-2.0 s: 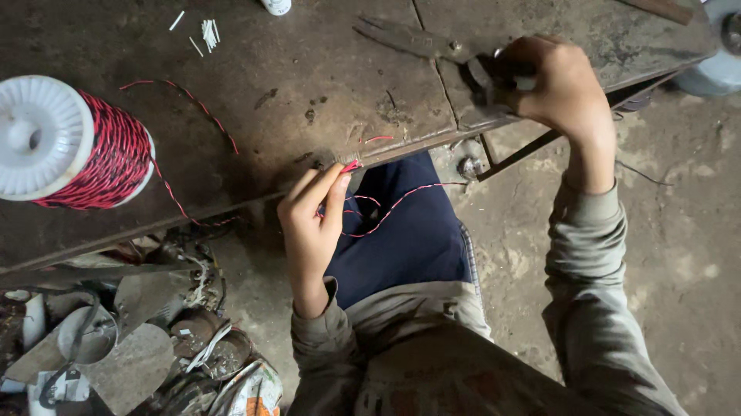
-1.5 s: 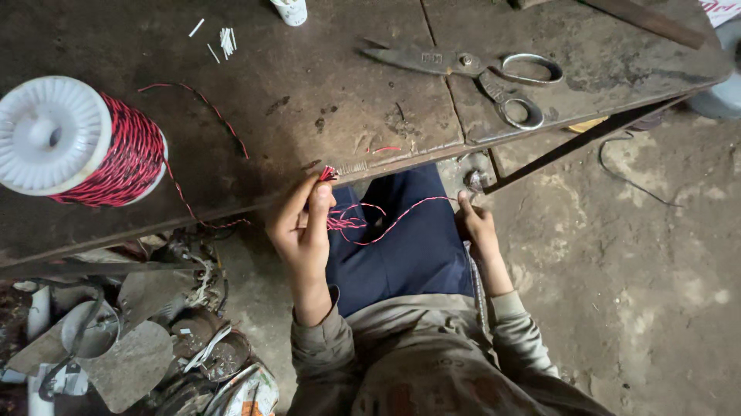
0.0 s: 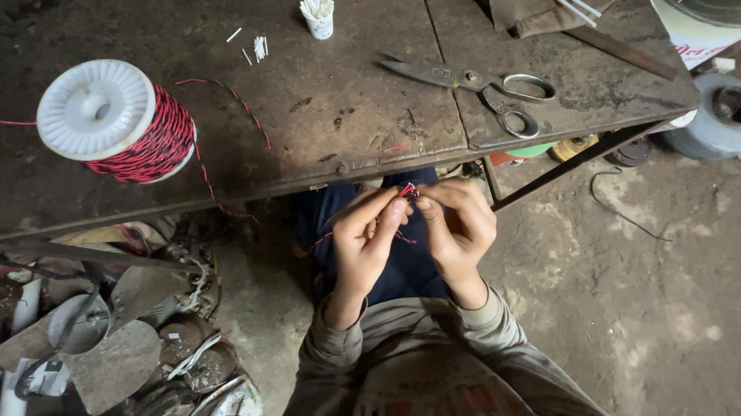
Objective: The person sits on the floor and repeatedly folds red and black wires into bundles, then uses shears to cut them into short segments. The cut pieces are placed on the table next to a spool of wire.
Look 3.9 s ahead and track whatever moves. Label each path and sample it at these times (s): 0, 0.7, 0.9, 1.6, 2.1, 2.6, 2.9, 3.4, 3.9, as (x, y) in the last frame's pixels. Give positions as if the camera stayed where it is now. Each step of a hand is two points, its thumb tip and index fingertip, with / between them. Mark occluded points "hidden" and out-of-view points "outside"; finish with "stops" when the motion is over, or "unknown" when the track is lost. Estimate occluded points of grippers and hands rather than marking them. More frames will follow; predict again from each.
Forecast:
bundle of red and black wires: (403, 199) (400, 204) (401, 206) (383, 190) (377, 200) (383, 213) (373, 233) (344, 220) (351, 207)
left hand: (401, 204)/(404, 188) (406, 207)/(404, 197) (407, 205)/(404, 195) (381, 195)/(389, 189) (383, 205)/(381, 179) (382, 209)/(381, 196) (378, 240)/(381, 213) (290, 205)/(288, 204) (267, 204)/(267, 204)
right hand: (419, 196)/(428, 189) (412, 197)/(421, 190) (412, 200)/(422, 189) (392, 197)/(376, 202) (393, 208)/(389, 225) (387, 222)/(376, 226) (389, 240)/(376, 249) (404, 232)/(399, 243) (436, 213)/(441, 223)

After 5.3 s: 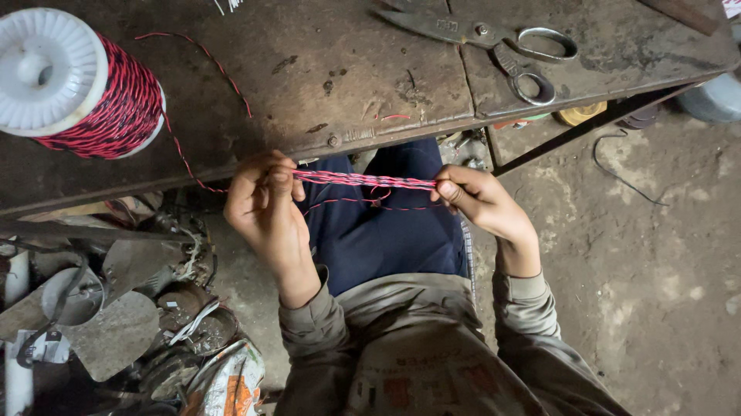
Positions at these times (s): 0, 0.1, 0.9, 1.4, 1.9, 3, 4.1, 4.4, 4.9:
large metal shears: (482, 31) (482, 31) (482, 31) (482, 31) (521, 79) (392, 177) (389, 187) (436, 127) (446, 36)
bundle of red and black wires: (361, 180) (360, 179) (408, 191) (401, 167) (383, 156) (365, 155) (367, 152) (346, 163) (279, 174)
left hand: (280, 169)/(279, 164) (279, 167)/(277, 163) (440, 195)/(442, 185) (402, 172)/(404, 161) (380, 158)/(380, 146) (362, 157)/(362, 144) (364, 155)/(363, 143) (340, 155)/(337, 143) (232, 137)/(245, 123)
right hand: (439, 185)/(437, 197) (439, 183)/(438, 197) (448, 187)/(450, 188) (537, 69)/(543, 38) (523, 159)/(549, 128) (391, 225)/(391, 210) (377, 221)/(384, 208) (444, 177)/(467, 167) (503, 93)/(517, 80)

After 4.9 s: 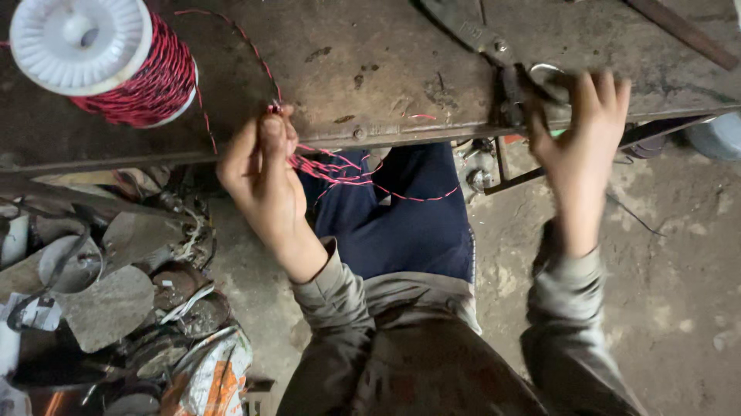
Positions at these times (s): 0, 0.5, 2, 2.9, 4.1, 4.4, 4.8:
large metal shears: (498, 49) (508, 62) stops
bundle of red and black wires: (310, 162) (325, 174) (418, 190) (390, 179) (358, 204) (356, 197) (423, 200)
left hand: (273, 120)/(284, 109) (298, 132)/(304, 114) (422, 156)/(435, 140) (371, 142)/(388, 142) (265, 184)/(261, 186) (245, 172)/(256, 168) (434, 224)/(419, 173)
right hand: (531, 112)/(546, 102) (438, 176)/(447, 178) (435, 171)/(449, 138) (390, 162)/(384, 143) (438, 226)/(444, 236) (435, 222)/(437, 234) (464, 203)/(469, 212)

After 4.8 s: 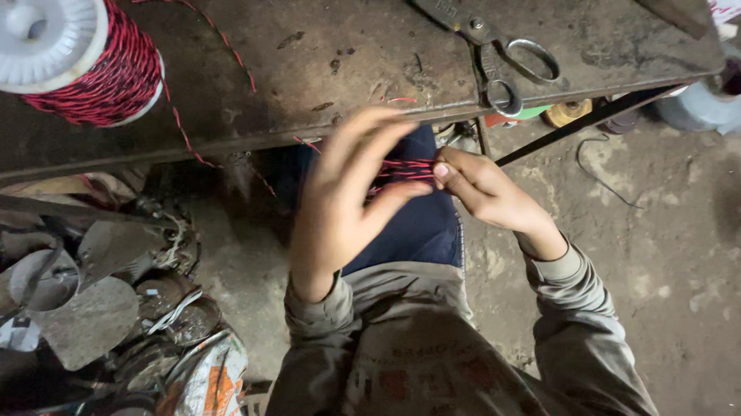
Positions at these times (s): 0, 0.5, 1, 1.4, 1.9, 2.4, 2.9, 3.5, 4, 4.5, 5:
large metal shears: (477, 27) (477, 27) (477, 27) (499, 80) (421, 238) (388, 181) (386, 175) (384, 184) (379, 189) (376, 193) (398, 179)
bundle of red and black wires: (396, 171) (433, 166) (415, 134) (400, 128) (369, 128) (368, 141) (367, 139) (367, 146) (362, 141) (360, 137) (240, 79)
left hand: (407, 187)/(387, 134) (439, 176)/(436, 163) (410, 141)/(408, 130) (394, 135)/(391, 123) (361, 136)/(358, 128) (362, 147)/(360, 137) (361, 147)/(361, 136) (361, 150)/(361, 142) (358, 146)/(355, 136) (354, 142)/(351, 132) outside
right hand: (437, 171)/(443, 180) (444, 171)/(450, 173) (503, 74)/(520, 45) (499, 149)/(521, 126) (435, 272)/(412, 251) (394, 226)/(388, 208) (378, 222)/(382, 191) (382, 222)/(387, 206) (387, 228)/(389, 216) (376, 233)/(377, 224) (389, 203)/(401, 200)

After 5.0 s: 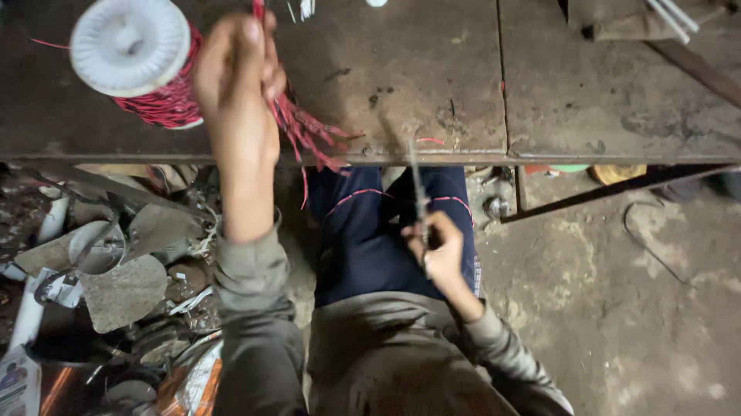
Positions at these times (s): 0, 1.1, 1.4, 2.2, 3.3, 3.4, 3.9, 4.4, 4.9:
large metal shears: (420, 208) (481, 67) stops
bundle of red and black wires: (285, 106) (300, 40) (291, 40) (274, 56) stops
long red and black twisted wire: (376, 193) (376, 193) (376, 193) (376, 193) (366, 180) (368, 176) (368, 179) (390, 185) (398, 207)
left hand: (255, 33)/(266, 40) outside outside outside (448, 233)/(459, 221) (455, 238)/(466, 224) (439, 265)/(463, 232) (406, 399)/(446, 381) (410, 398)/(425, 387)
right hand: (410, 230)/(423, 229) (323, 87)/(325, 35) (334, 69)/(336, 58) (407, 210)/(414, 205) (470, 186)/(472, 171) (474, 177)/(474, 166) (466, 213)/(467, 193) (477, 245)/(462, 222) (506, 209)/(513, 205)

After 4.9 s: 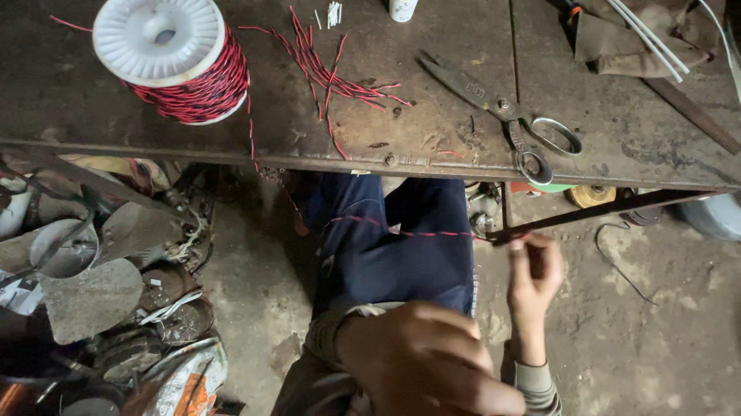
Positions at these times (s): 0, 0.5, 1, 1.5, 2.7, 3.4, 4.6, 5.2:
large metal shears: (502, 106) (502, 106) (502, 106) (502, 106) (502, 106) (502, 106) (522, 173) (451, 237)
long red and black twisted wire: (417, 233) (426, 202) (417, 198) (408, 201) (403, 197) (475, 214) (464, 162) (458, 162)
left hand: outside (413, 188)/(412, 168) (409, 190)/(401, 168) (412, 198)/(403, 178) (285, 171)/(236, 180) (488, 225)/(494, 197) (440, 158)/(439, 157) (440, 159)/(438, 152)
right hand: (515, 240)/(522, 237) (432, 204)/(435, 196) (420, 208)/(423, 198) (415, 212)/(421, 201) (508, 219)/(513, 223) (485, 211)/(494, 211) (506, 225)/(534, 216) (444, 277)/(441, 251)

